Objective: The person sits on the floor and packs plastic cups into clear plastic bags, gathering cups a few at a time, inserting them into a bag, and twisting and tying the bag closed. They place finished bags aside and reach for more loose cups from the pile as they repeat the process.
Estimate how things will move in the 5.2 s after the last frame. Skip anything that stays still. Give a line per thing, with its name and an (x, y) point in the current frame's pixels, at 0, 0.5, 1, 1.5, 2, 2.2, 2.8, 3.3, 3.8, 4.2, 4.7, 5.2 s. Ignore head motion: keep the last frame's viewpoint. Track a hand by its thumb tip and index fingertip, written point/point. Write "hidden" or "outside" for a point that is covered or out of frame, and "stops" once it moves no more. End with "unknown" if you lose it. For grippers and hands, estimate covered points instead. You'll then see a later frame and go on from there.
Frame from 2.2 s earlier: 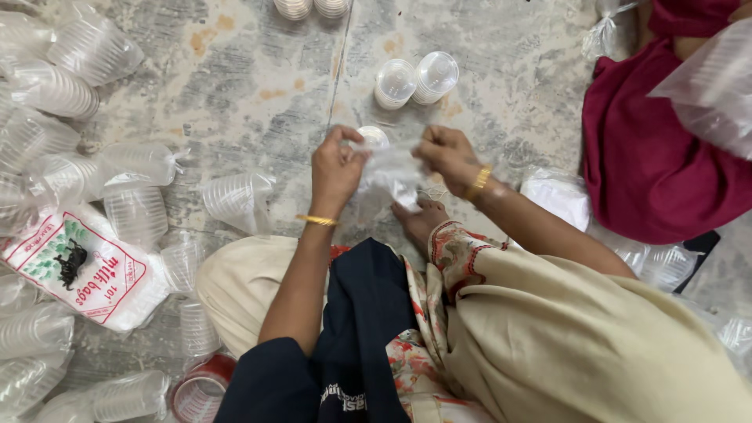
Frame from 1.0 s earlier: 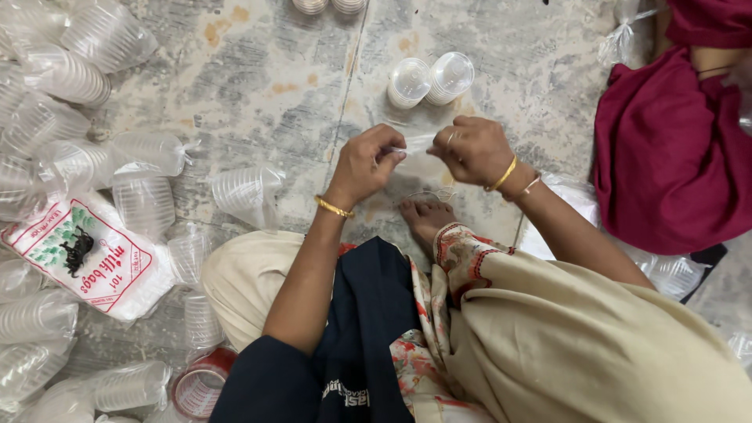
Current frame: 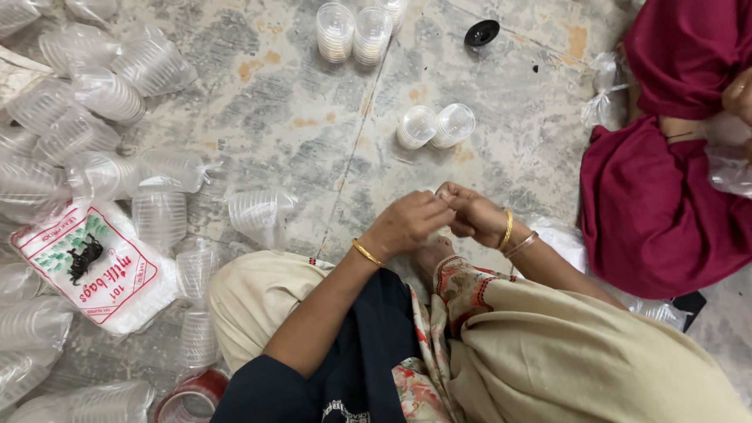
clear plastic bag: (439, 202) (425, 177) (435, 185) (430, 207) (422, 206) (425, 208) (428, 226) (430, 226) (433, 221) (428, 222) (426, 217) (418, 176)
stack of clear plastic cups: (422, 179) (422, 176) (431, 191) (429, 212) (420, 209) (424, 212) (427, 230) (429, 230) (430, 226) (427, 225) (424, 220) (415, 172)
left hand: (437, 219)/(451, 212) (421, 198)/(430, 188) (419, 205)/(435, 194) (427, 203)/(429, 194) (420, 192)/(425, 179) (424, 192)/(423, 186) (429, 204)/(424, 201) (432, 207)/(425, 204) (433, 210)/(425, 203) (427, 205)/(421, 199) (418, 204)/(421, 196) (396, 196)/(408, 183)
right hand: (445, 194)/(447, 198) (433, 211)/(435, 204) (444, 208)/(447, 201) (442, 192)/(435, 182) (435, 191)/(432, 185) (436, 187)/(431, 175) (439, 193)/(422, 173) (442, 194)/(428, 175) (444, 196)/(428, 187) (441, 199)/(423, 182) (432, 203)/(429, 193) (449, 166)/(455, 168)

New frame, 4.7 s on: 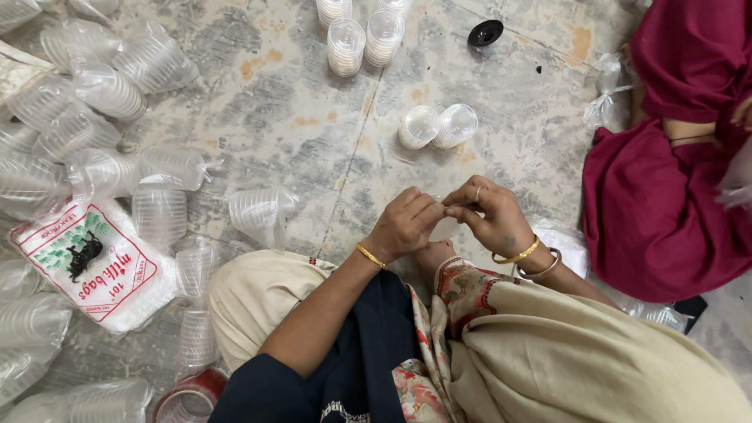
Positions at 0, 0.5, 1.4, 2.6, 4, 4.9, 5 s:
clear plastic bag: (444, 226) (438, 190) (435, 231) (439, 218) (319, 146) hidden hidden
stack of clear plastic cups: (444, 229) (436, 188) (435, 234) (438, 224) (323, 147) hidden hidden
left hand: (438, 215)/(441, 208) (418, 207)/(429, 196) (434, 206)/(439, 202) (434, 204)/(432, 196) (284, 127)/(291, 131) (263, 124)/(258, 127) (267, 126)/(262, 129)
right hand: (450, 214)/(447, 205) (464, 182)/(469, 184) (446, 205)/(446, 205) (456, 200)/(450, 177) (460, 197)/(462, 192) (446, 227)/(450, 222) (443, 237)/(448, 231)

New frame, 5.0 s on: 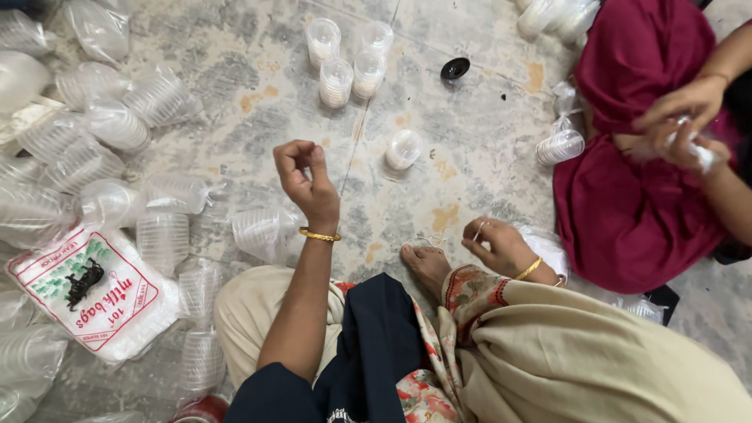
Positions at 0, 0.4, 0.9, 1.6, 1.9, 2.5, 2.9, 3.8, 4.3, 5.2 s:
clear plastic bag: hidden hidden hidden hidden hidden (525, 247) (522, 239) (402, 167) (400, 170) (401, 184)
left hand: (316, 146)/(312, 150) (321, 170)/(317, 170) (322, 190)/(318, 189) (339, 192)/(337, 190) (351, 185)/(350, 182) (355, 167)/(353, 163) (351, 164)/(350, 160) (409, 179)/(406, 176) (392, 167)/(392, 165) (385, 162)/(391, 166)
right hand: (465, 244)/(468, 238) (462, 277)/(468, 267) (484, 328)/(483, 300) (529, 237)/(537, 211) (528, 229)/(526, 231) (519, 237)/(519, 236) (533, 231)/(534, 229) (409, 168)/(411, 148) (405, 175)/(415, 169) (407, 168)/(419, 163)

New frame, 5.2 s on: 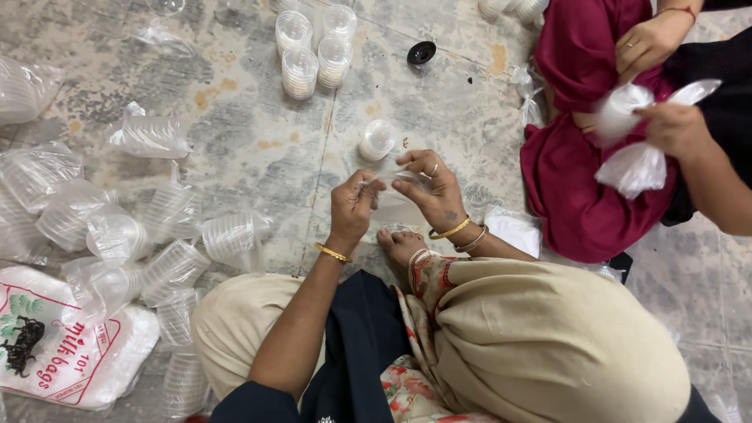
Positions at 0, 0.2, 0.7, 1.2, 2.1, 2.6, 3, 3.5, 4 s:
clear plastic bag: (394, 202) (395, 206) (395, 235) (396, 209) (405, 232) (414, 250) (418, 245) (416, 250) (406, 250)
left hand: (374, 180)/(381, 182) (384, 185)/(384, 183) (379, 182)/(382, 189) (360, 174)/(367, 193) (388, 185)/(386, 185) (382, 184)/(383, 190) (387, 184)/(386, 186) (388, 185)/(384, 188) (382, 180)/(377, 196)
right hand: (399, 186)/(411, 180) (400, 182)/(414, 175) (400, 178)/(407, 192) (738, 350)/(612, 363) (398, 183)/(398, 180) (397, 183)/(400, 189) (395, 180)/(397, 188) (396, 182)/(393, 183) (398, 184)/(396, 179)

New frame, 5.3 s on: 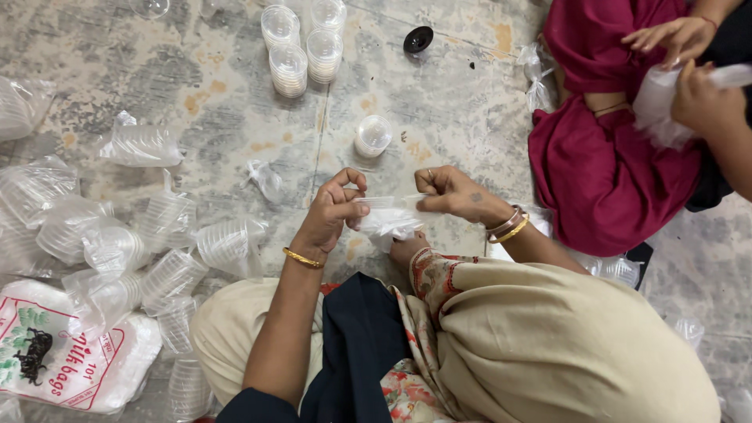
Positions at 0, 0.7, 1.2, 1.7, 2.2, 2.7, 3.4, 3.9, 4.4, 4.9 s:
stack of clear plastic cups: (372, 136) (372, 136) (380, 180) (394, 234) (387, 202) (382, 194) (386, 181) (388, 172) (393, 173) (403, 205)
clear plastic bag: (390, 219) (396, 150) (393, 183) (404, 223) (391, 196) (381, 177) (402, 179) (391, 170) (395, 171) (404, 193)
left hand: (364, 210)/(361, 190) (372, 111)/(370, 116) (372, 151)/(375, 151) (394, 199)/(408, 216) (377, 185)/(370, 161) (359, 180)/(361, 174) (392, 198)/(408, 193) (388, 187)/(390, 182) (390, 187)/(392, 183) (400, 190)/(400, 184)
right hand: (414, 206)/(438, 195) (402, 107)/(398, 116) (406, 148)/(399, 156) (392, 189)/(398, 193) (410, 183)/(408, 179) (407, 182)/(401, 177) (404, 175)/(405, 184) (397, 182)/(398, 188) (404, 191)/(404, 183) (413, 179)/(398, 165)

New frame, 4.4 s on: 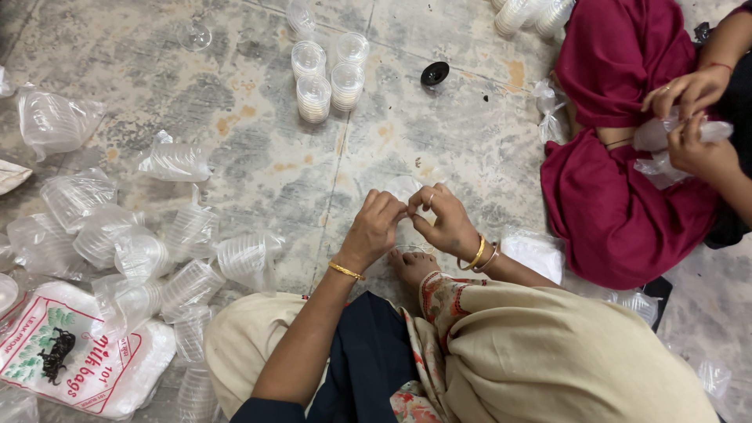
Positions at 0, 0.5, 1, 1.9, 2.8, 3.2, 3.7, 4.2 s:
stack of clear plastic cups: (404, 200) (412, 231) (412, 228) (411, 243) (413, 236) (417, 234) (420, 227) (336, 201)
clear plastic bag: (405, 197) (413, 220) (412, 223) (411, 237) (414, 232) (417, 230) (420, 221) (333, 200)
left hand: (400, 213)/(402, 209) (410, 217)/(410, 211) (393, 217)/(405, 206) (402, 213)/(405, 207) (410, 214)/(409, 210) (401, 213)/(404, 206) (403, 221)/(410, 210) (303, 177)/(307, 175)
right hand: (414, 217)/(414, 210) (423, 207)/(409, 192) (418, 207)/(413, 202) (413, 210)/(417, 213) (420, 207)/(419, 202) (417, 210)/(416, 189) (431, 195)/(452, 183) (432, 196)/(442, 189)

